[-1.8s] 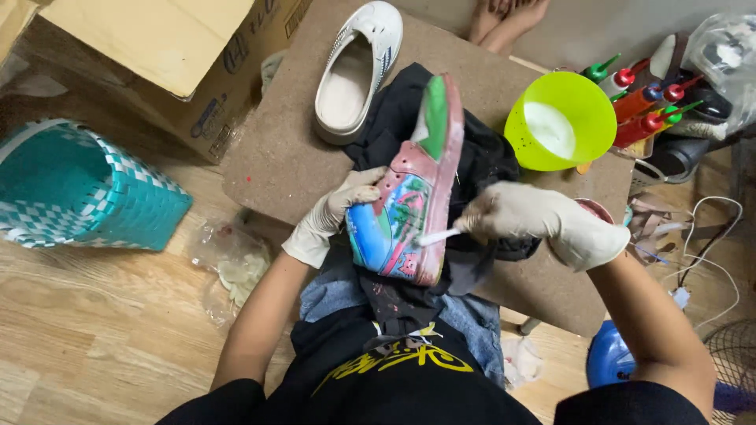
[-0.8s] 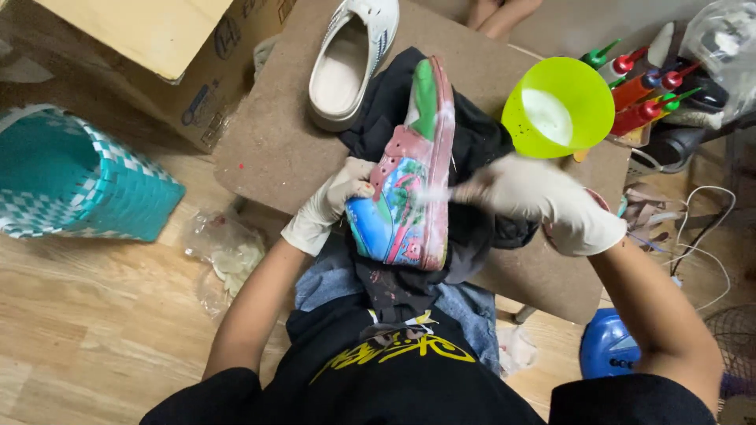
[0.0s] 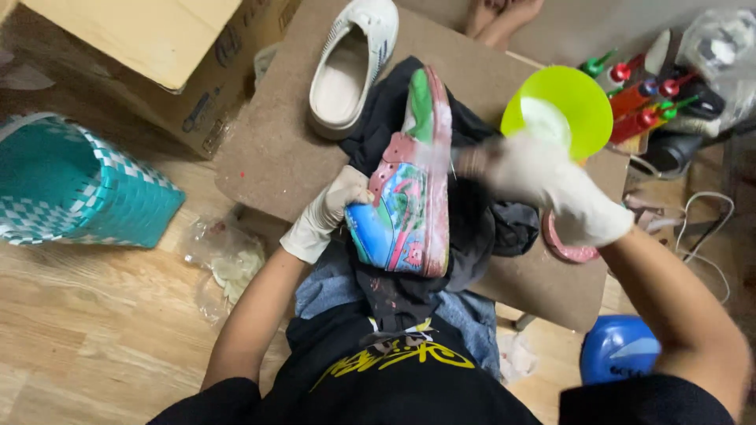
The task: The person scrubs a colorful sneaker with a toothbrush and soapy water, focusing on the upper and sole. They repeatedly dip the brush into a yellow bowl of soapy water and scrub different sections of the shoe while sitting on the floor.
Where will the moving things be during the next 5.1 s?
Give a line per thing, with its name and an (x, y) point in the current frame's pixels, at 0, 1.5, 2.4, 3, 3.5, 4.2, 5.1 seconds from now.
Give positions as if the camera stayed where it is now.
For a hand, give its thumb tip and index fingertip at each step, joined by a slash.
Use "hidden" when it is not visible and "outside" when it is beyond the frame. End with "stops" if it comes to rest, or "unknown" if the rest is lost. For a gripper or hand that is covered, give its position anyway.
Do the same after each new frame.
white toothbrush: (454, 161) (476, 186) (466, 231) (470, 228) (479, 190) (463, 210) (619, 150)
left hand: (366, 194)/(356, 206) (351, 171)/(354, 182) stops
right hand: (464, 155)/(486, 164) (480, 202)/(481, 206) (465, 229)/(479, 236) (488, 224)/(491, 222) (484, 201)/(485, 203) (469, 219)/(469, 222) (621, 159)/(621, 185)

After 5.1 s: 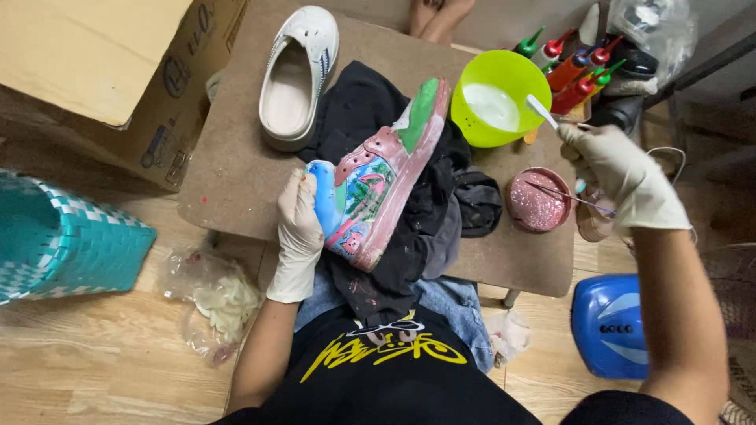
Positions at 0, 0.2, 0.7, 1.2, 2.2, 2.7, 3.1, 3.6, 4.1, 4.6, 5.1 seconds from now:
white toothbrush: (554, 123) (548, 127) (444, 174) (431, 191) (404, 233) (408, 242) (423, 182) (422, 162) (446, 169) (450, 192) (405, 226)
right hand: (557, 131)/(562, 155) (556, 137)/(565, 165) (437, 204)/(436, 207) (434, 214)/(432, 218) (417, 215)/(428, 217) (421, 214)/(437, 215) (437, 178)/(447, 182) (423, 174)/(435, 180) (427, 243)/(432, 235) (466, 198)/(477, 197) (430, 203)/(435, 198)

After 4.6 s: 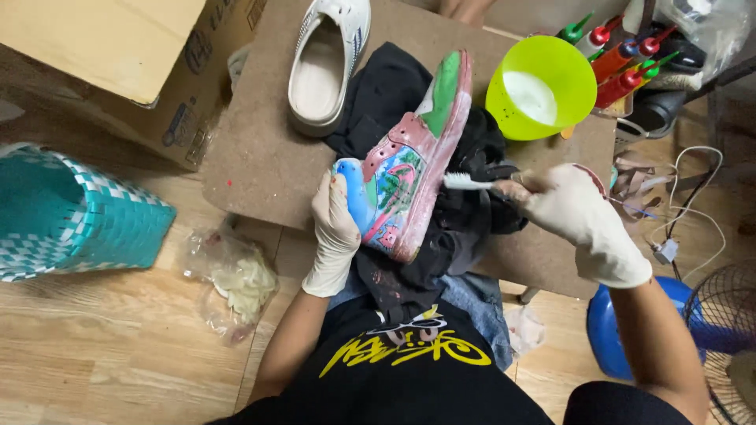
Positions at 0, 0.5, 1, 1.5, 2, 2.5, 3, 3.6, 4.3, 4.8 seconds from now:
colorful painted sneaker: (408, 162) (403, 161) (396, 159) (399, 153) (399, 148) (396, 148) (400, 147) (400, 150) stops
white toothbrush: (484, 185) (436, 218) (418, 202) (430, 187) (443, 160) (444, 175) (419, 193) (428, 182) (416, 203) (436, 202)
left hand: (335, 179)/(350, 185) (331, 170)/(351, 171) (321, 140)/(343, 140) (324, 137)/(346, 149) (327, 136)/(347, 146) stops
right hand: (502, 192)/(513, 191) (465, 196)/(468, 191) (447, 180)/(453, 183) (450, 187)/(446, 186) (436, 177)/(436, 199) (427, 195)/(430, 219) (415, 200)/(411, 213) (416, 199)/(414, 212) (424, 201)/(422, 211) (431, 215)/(428, 236)

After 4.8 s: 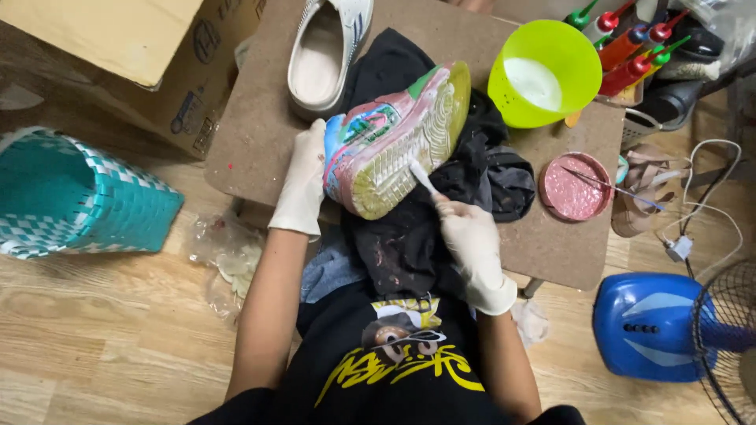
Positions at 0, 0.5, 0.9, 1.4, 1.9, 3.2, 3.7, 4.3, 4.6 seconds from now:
white toothbrush: (431, 189) (414, 202) (434, 184) (430, 187) (406, 179) (489, 115) (433, 168) (470, 123) (484, 103)
left hand: (321, 118)/(346, 126) (319, 118)/(331, 136) (319, 120)/(328, 137) (321, 123)/(329, 140) (320, 125)/(331, 142) (315, 134)/(327, 148) (312, 135)/(324, 148) (312, 140)/(324, 155) (311, 142)/(325, 155)
right hand: (425, 202)/(422, 223) (412, 208)/(418, 235) (424, 199)/(423, 219) (419, 205)/(418, 228) (430, 163)/(438, 191) (469, 154)/(486, 169) (455, 179)/(462, 178) (461, 155)/(475, 166) (476, 138)/(495, 157)

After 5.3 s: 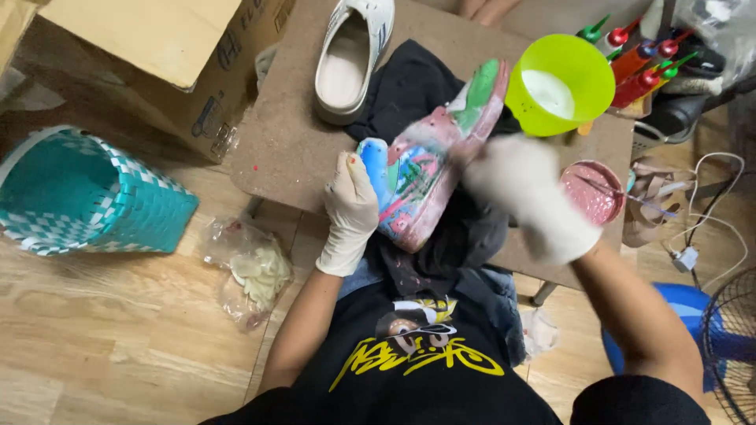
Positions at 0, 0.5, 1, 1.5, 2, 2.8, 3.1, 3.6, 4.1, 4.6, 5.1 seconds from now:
colorful painted sneaker: (432, 159) (448, 162) (429, 157) (422, 157) (416, 151) (420, 150) stops
white toothbrush: (451, 149) (482, 144) (492, 181) (523, 178) (540, 183) (525, 188) (523, 188) (518, 178) (548, 147) (579, 121) (609, 95)
left hand: (354, 155)/(363, 163) (374, 157)/(378, 158) (352, 154)/(363, 167) (347, 163)/(350, 157) (336, 158)/(343, 151) (349, 164)/(341, 147) (349, 165)/(343, 147) (345, 160)/(341, 145) (353, 168)/(346, 149) stops
right hand: (465, 154)/(481, 167) (496, 145)/(513, 160) (508, 181)/(514, 191) (559, 173)/(518, 183) (590, 171)/(531, 177) (549, 177)/(514, 183) (536, 180)/(513, 184) (527, 181)/(515, 179) (554, 157)/(546, 156) (570, 87)/(575, 87) (627, 97)/(638, 109)

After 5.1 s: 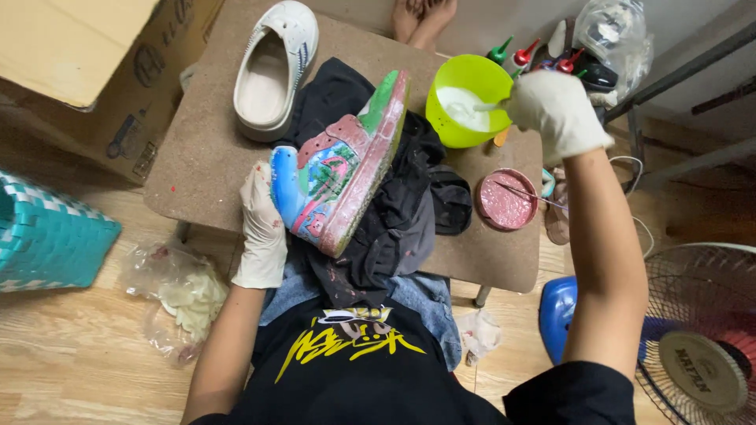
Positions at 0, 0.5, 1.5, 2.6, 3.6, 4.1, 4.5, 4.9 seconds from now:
colorful painted sneaker: (341, 165) (338, 164) (335, 167) (336, 169) (339, 176) (335, 181) (347, 176) (338, 161)
white toothbrush: (499, 106) (504, 125) (498, 133) (375, 190) (382, 188) (381, 189) (382, 199) (390, 157)
left hand: (269, 182)/(263, 165) (258, 175)/(264, 165) (257, 175)/(260, 174) (265, 168)/(286, 169) (269, 176)/(285, 179) (269, 176)/(287, 171) (278, 181)/(295, 176) (274, 173)/(290, 168)
right hand: (512, 107)/(523, 118) (513, 130)/(513, 135) (496, 146)/(491, 142) (385, 162)/(401, 170) (380, 174)/(402, 178) (393, 151)/(415, 163) (404, 165)/(409, 165) (409, 155)/(415, 155)

